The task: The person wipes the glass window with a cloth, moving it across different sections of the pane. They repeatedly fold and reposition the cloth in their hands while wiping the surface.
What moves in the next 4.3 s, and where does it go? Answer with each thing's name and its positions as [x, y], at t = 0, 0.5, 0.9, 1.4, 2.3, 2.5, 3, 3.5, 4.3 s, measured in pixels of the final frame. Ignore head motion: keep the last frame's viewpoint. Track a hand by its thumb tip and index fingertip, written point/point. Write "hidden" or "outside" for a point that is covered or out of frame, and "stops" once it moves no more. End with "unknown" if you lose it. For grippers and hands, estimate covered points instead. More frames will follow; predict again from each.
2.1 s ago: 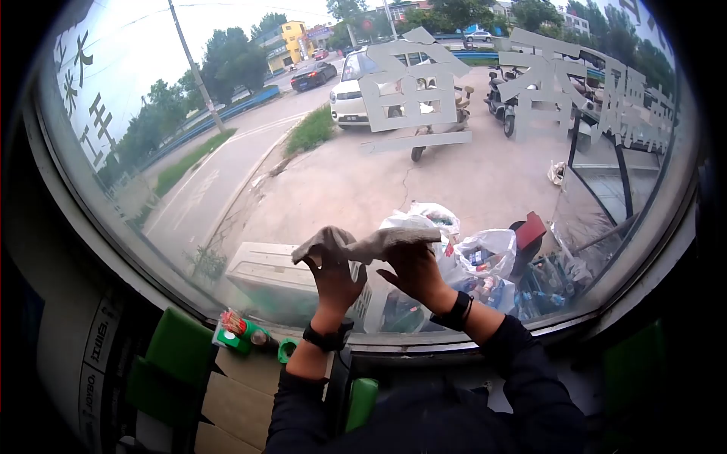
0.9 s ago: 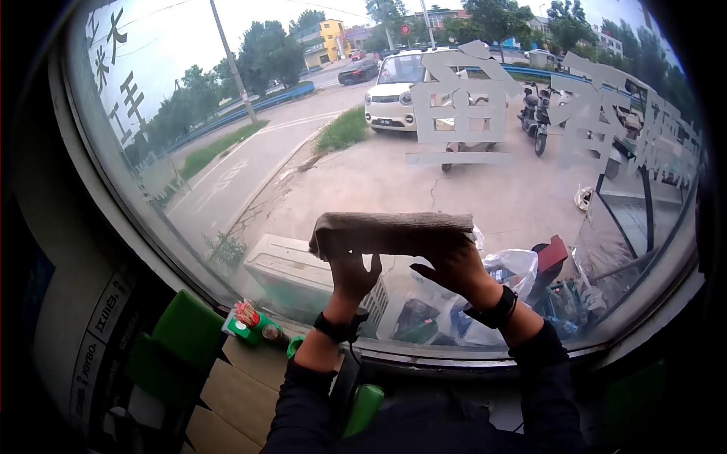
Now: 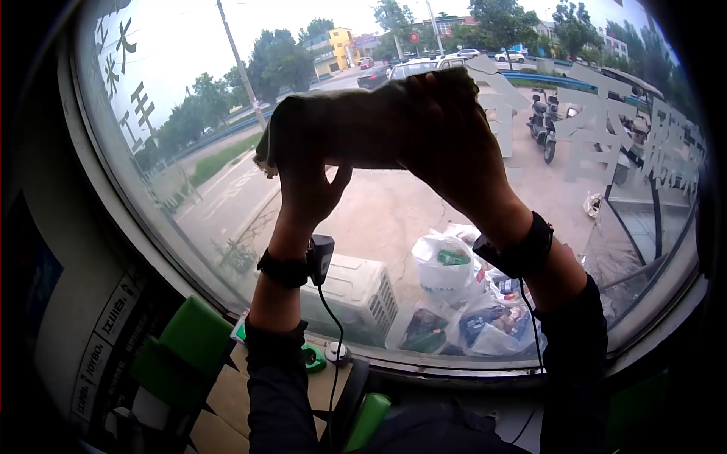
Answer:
gray-brown cloth: [373, 128] [404, 252] [389, 149] [360, 19] [421, 263] [417, 205] [421, 259] [385, 158] [368, 166]
left hand: [348, 161]/[337, 129] [402, 276]/[401, 248] [395, 190]/[391, 136] [343, 44]/[329, 22] [418, 294]/[417, 260] [416, 237]/[413, 201] [409, 274]/[402, 253] [372, 190]/[360, 162] [351, 196]/[335, 169]
right hand: [408, 152]/[397, 99] [443, 254]/[426, 233] [421, 175]/[407, 136] [417, 28]/outside [453, 290]/[438, 256] [435, 230]/[438, 185] [439, 270]/[445, 249] [424, 187]/[419, 143] [401, 188]/[397, 146]

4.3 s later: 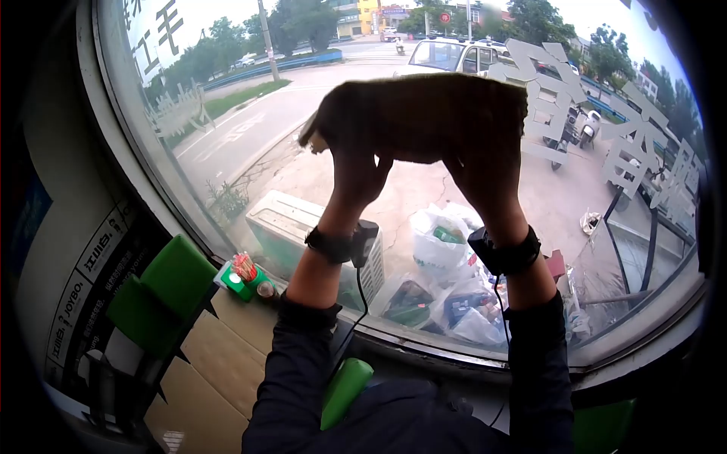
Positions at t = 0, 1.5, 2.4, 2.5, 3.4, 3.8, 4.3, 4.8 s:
gray-brown cloth: [418, 117] [441, 209] [536, 211] [547, 186] [529, 142] [584, 214] [432, 140] [428, 212]
left hand: [390, 144]/[380, 113] [420, 222]/[418, 195] [521, 239]/[527, 205] [536, 214]/[542, 173] [520, 187]/[524, 153] [560, 245]/[572, 209] [403, 174]/[397, 146] [409, 234]/[404, 211]
right hand: [446, 147]/[456, 103] [460, 228]/[472, 197] [556, 219]/[593, 200] [574, 192]/[597, 178] [561, 166]/[596, 137] [605, 221]/[625, 209] [464, 176]/[467, 133] [450, 237]/[457, 201]

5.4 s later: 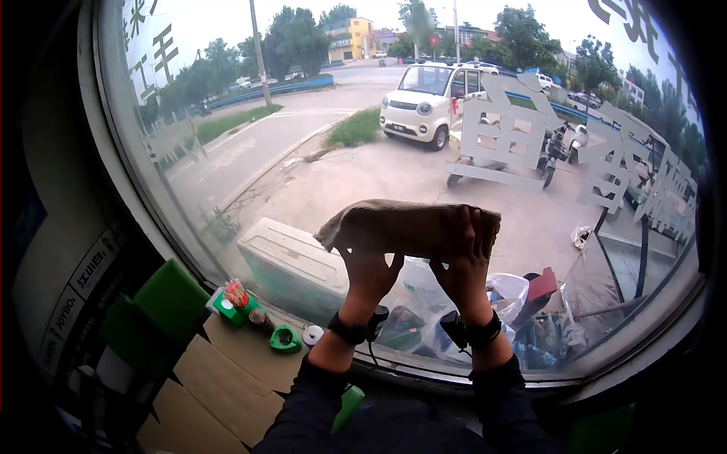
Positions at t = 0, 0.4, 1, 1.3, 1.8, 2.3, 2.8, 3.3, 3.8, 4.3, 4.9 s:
gray-brown cloth: [411, 228] [409, 242] [405, 194] [410, 220] [435, 218] [454, 221] [447, 253] [430, 290] [426, 298] [430, 254] [432, 260]
left hand: [401, 255]/[384, 228] [403, 258]/[391, 231] [409, 209]/[396, 185] [405, 238]/[393, 206] [429, 246]/[422, 226] [438, 257]/[436, 235] [442, 278]/[434, 252] [424, 302]/[416, 286] [422, 312]/[414, 297] [420, 276]/[406, 249] [438, 283]/[428, 263]
right hand: [437, 255]/[443, 226] [436, 267]/[444, 237] [423, 234]/[439, 193] [436, 252]/[453, 218] [456, 250]/[475, 218] [473, 242]/[497, 214] [456, 265]/[483, 238] [443, 303]/[460, 283] [445, 319]/[457, 302] [443, 276]/[456, 254] [436, 277]/[451, 260]

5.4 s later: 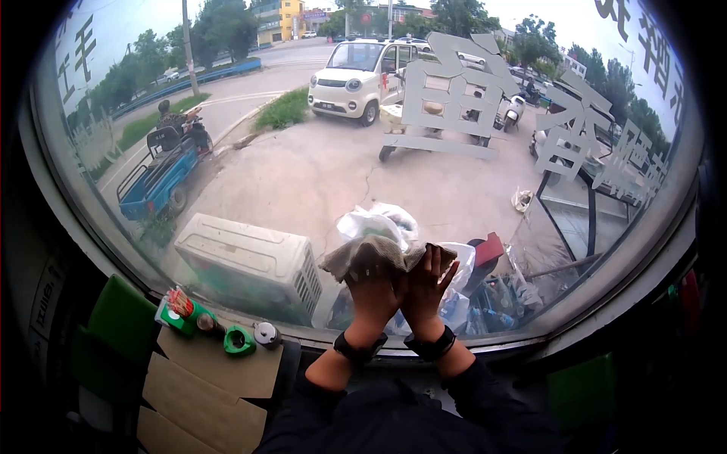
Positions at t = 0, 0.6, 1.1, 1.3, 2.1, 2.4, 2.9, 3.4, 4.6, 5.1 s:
gray-brown cloth: [389, 257] [396, 243] [388, 250] [386, 233] [387, 259] [395, 247] [379, 253] [376, 248] [400, 208] [397, 202]
left hand: [402, 275]/[380, 250] [409, 268]/[394, 238] [398, 274]/[379, 243] [396, 264]/[378, 233] [393, 281]/[381, 259] [392, 285]/[387, 260] [392, 287]/[379, 260] [382, 271]/[370, 244] [411, 249]/[404, 215] [403, 237]/[391, 206]
right hand: [397, 270]/[414, 249] [404, 256]/[418, 246] [397, 262]/[407, 247] [399, 255]/[409, 241] [398, 270]/[403, 255] [400, 249]/[408, 226] [391, 253]/[392, 234] [397, 256]/[398, 240] [419, 223]/[433, 203] [423, 215]/[446, 186]

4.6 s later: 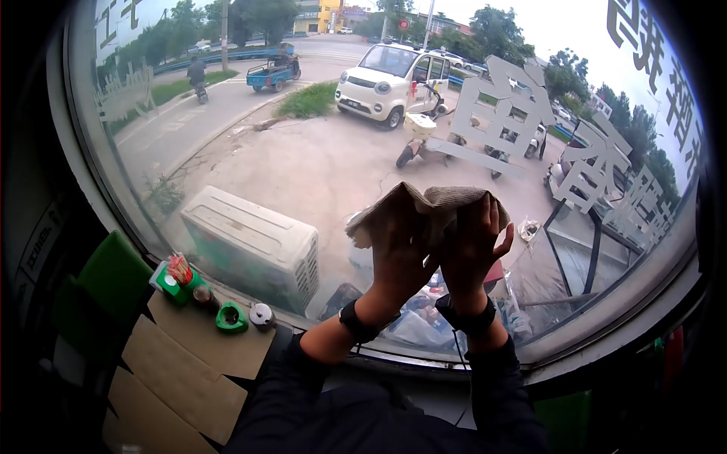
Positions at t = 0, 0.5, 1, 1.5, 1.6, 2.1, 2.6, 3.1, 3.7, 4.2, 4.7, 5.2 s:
gray-brown cloth: [429, 211] [429, 205] [424, 236] [413, 274] [422, 250] [422, 251] [423, 263] [426, 276] [488, 234] [575, 277] [572, 305] [558, 298]
left hand: [432, 252]/[432, 219] [428, 239]/[423, 207] [404, 270]/[402, 239] [392, 293]/[392, 269] [396, 275]/[396, 254] [394, 275]/[398, 245] [412, 285]/[412, 258] [407, 297]/[410, 273] [468, 261]/[473, 228] [572, 293]/[577, 277] [559, 317]/[568, 302] [540, 304]/[544, 296]
right hand: [445, 229]/[461, 212] [452, 221]/[477, 198] [441, 244]/[463, 221] [428, 278]/[452, 261] [436, 261]/[461, 241] [431, 269]/[458, 247] [431, 269]/[460, 251] [435, 280]/[457, 262] [503, 241]/[524, 221] [577, 284]/[597, 276] [574, 305]/[599, 301] [569, 301]/[588, 295]

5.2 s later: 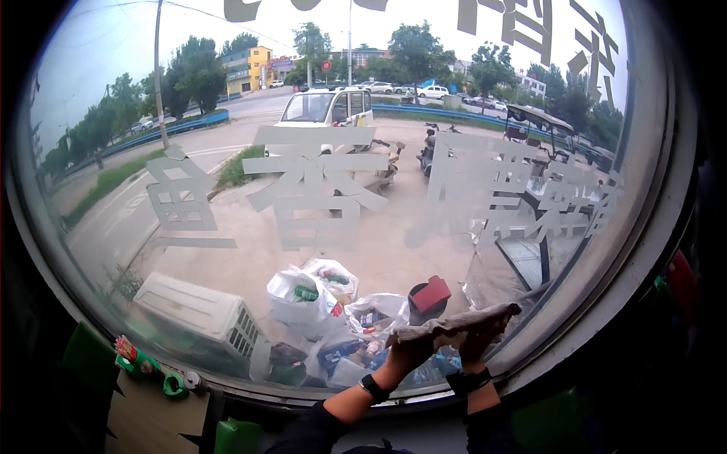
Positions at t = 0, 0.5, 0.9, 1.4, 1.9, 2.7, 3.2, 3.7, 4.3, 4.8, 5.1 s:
gray-brown cloth: [454, 327] [227, 328] [282, 334] [509, 305] [529, 324] [344, 328] [347, 351] [447, 327] [516, 334] [440, 320] [351, 337]
left hand: [432, 338]/[434, 328] [228, 339]/[214, 323] [276, 343]/[247, 327] [496, 318]/[489, 310] [520, 334]/[524, 322] [328, 346]/[318, 325] [328, 369]/[317, 347] [424, 339]/[428, 320] [498, 350]/[513, 333] [396, 332]/[402, 312] [316, 345]/[313, 325]
right hand: [471, 327]/[501, 311] [223, 332]/[220, 321] [284, 336]/[298, 324] [515, 304]/[547, 286] [520, 322]/[546, 314] [364, 336]/[367, 325] [364, 349]/[367, 338] [454, 331]/[484, 313] [520, 335]/[538, 328] [448, 335]/[477, 317] [356, 349]/[382, 331]

